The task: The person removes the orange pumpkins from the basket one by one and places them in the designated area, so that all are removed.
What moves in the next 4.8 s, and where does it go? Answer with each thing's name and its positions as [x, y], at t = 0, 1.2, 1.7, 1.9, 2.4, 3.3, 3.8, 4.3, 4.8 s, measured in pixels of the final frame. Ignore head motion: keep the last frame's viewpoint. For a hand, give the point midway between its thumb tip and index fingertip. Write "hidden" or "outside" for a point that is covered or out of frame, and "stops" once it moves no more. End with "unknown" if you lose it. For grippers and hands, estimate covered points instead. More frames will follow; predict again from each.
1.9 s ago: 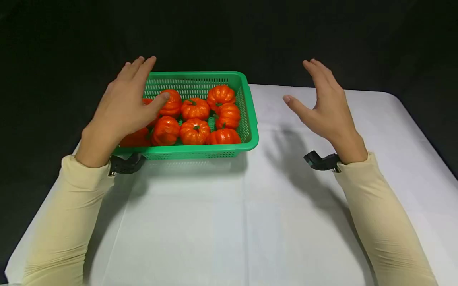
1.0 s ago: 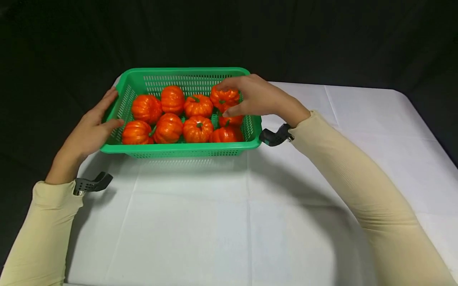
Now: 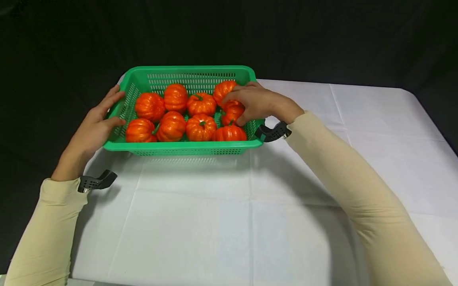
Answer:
small orange pumpkin: [233, 113] [236, 101] [257, 90] [268, 89] [284, 88] [285, 93] [283, 98] [278, 104] [278, 104]
right hand: [238, 116] [243, 100] [266, 90] [279, 89] [296, 89] [296, 94] [293, 99] [292, 99] [260, 80]

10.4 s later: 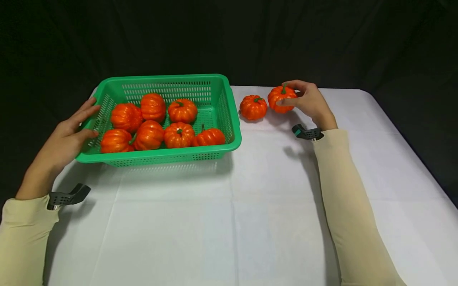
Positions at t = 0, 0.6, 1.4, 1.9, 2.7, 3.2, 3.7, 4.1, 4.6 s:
small orange pumpkin: [282, 99] [280, 108] stops
right hand: [286, 96] [284, 104] [261, 85] [223, 107] [199, 121] [205, 129] [212, 126] [213, 130] [214, 136]

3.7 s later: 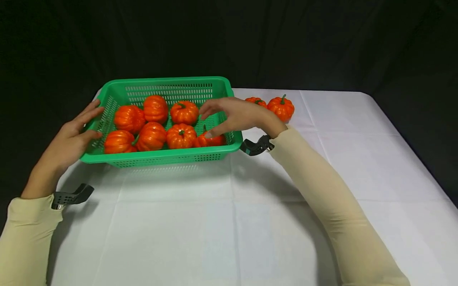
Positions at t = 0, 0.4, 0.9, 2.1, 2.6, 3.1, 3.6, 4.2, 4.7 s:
small orange pumpkin: [210, 140] [210, 140] [209, 138] [208, 130] [219, 115] [246, 112] [272, 108] [304, 97] [312, 99]
right hand: [213, 128] [214, 132] [215, 137] [215, 128] [227, 113] [253, 112] [276, 109] [307, 97] [315, 98]

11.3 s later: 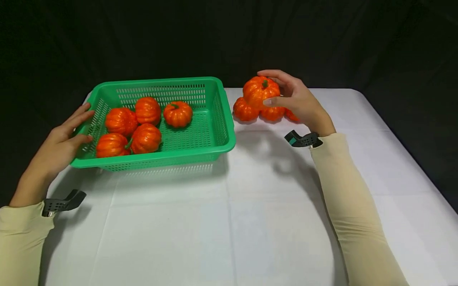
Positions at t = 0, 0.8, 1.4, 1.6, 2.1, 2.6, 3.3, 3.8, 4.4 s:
small orange pumpkin: [261, 93] [305, 86] [328, 90] [329, 94] [325, 105] [325, 108] stops
right hand: [270, 91] [311, 84] [332, 88] [333, 92] [330, 100] [328, 103] [330, 89] [308, 66] [220, 58]

